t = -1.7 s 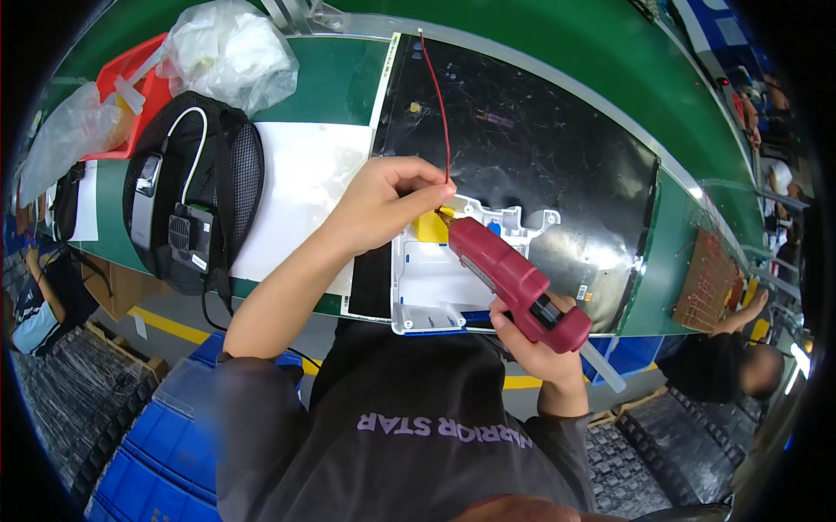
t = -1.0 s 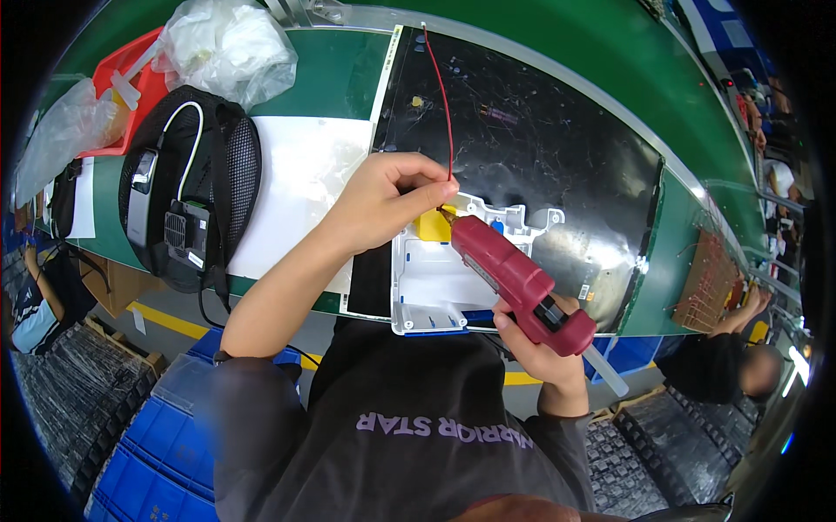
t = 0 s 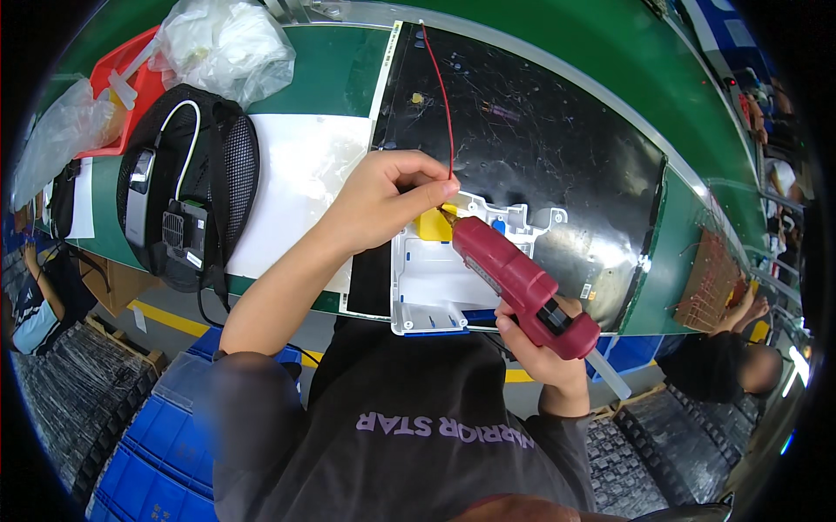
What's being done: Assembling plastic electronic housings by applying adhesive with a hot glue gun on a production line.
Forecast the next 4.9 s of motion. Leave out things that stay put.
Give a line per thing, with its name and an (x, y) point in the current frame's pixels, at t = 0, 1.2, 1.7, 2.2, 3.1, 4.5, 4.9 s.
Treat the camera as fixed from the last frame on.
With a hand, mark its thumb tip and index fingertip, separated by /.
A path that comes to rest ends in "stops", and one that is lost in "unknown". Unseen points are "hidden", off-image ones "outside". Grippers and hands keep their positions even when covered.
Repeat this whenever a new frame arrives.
red hot glue gun: hidden (520, 276) (521, 277) (523, 276) (522, 277) (527, 287) (527, 292)
left hand: (452, 189)/(452, 188) (452, 183)/(447, 187) (452, 184)/(446, 193) (454, 191)/(440, 208) unknown

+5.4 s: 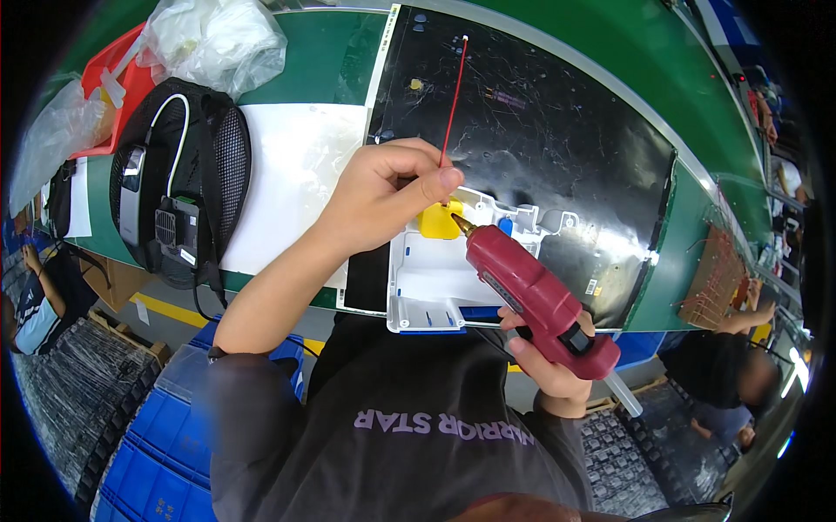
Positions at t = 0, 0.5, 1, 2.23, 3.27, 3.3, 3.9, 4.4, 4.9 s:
red hot glue gun: (533, 288) (536, 288) (536, 289) (721, 377) (715, 382) (716, 385) (670, 304) (654, 275) (649, 272)
white and blue plastic housing with yellow part and red wire: (461, 262) (461, 262) (461, 262) (476, 258) (521, 28) (520, 20) outside outside outside
left hand: (456, 180)/(446, 198) (454, 176)/(452, 190) (452, 174)/(462, 184) (451, 167)/(460, 170) outside outside outside outside outside
right hand: (513, 342)/(516, 313) (513, 348)/(520, 311) (513, 342)/(520, 302) (681, 404)/(695, 376) (687, 389)/(699, 370) (687, 394)/(699, 376) (636, 331)/(646, 307) (621, 306)/(627, 283) (618, 310)/(623, 284)

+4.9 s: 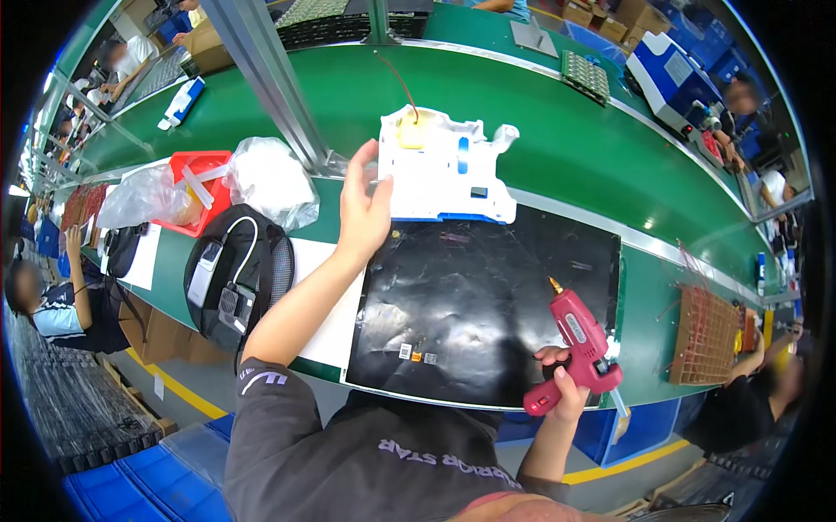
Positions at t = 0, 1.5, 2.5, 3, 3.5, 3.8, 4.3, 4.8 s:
red hot glue gun: (581, 337) (587, 338) (566, 314) (545, 300) (540, 301) (546, 302) (543, 301) (553, 296)
white and blue plastic housing with yellow part and red wire: (445, 168) (438, 128) (412, 112) stops
left hand: (390, 178)/(373, 143) (392, 129)/(385, 110) (439, 251)/(437, 211) (425, 291)/(430, 281) (421, 293)/(425, 288) (424, 290)/(428, 283) (423, 298)/(426, 294) (438, 305)/(440, 299)
right hand: (558, 372)/(562, 352) (564, 371)/(569, 354) (550, 349)/(541, 335) (525, 324)/(522, 316) (521, 323)/(520, 313) (526, 325)/(526, 316) (522, 325)/(522, 317) (538, 329)/(537, 316)

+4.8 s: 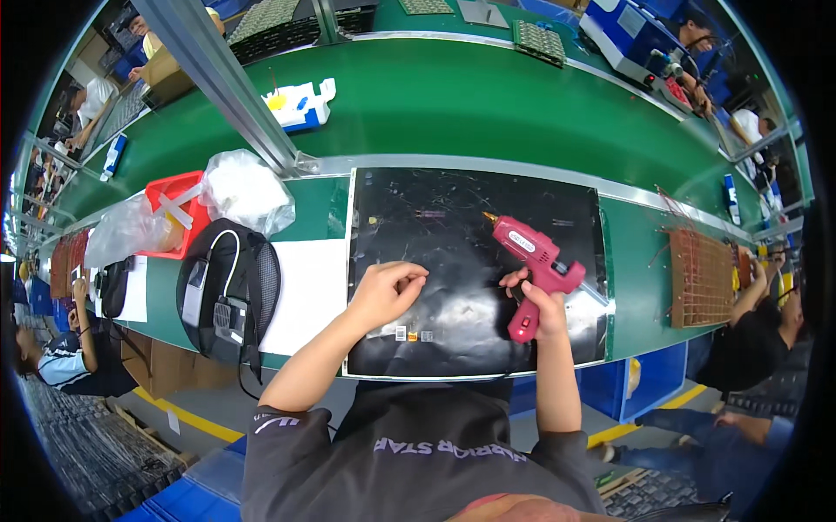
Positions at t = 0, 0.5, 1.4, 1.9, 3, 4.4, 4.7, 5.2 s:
red hot glue gun: (534, 251) (533, 252) (520, 253) stops
right hand: (525, 285)/(522, 273) (523, 286)/(520, 272) (508, 284)/(502, 280) (507, 284)/(505, 275) stops

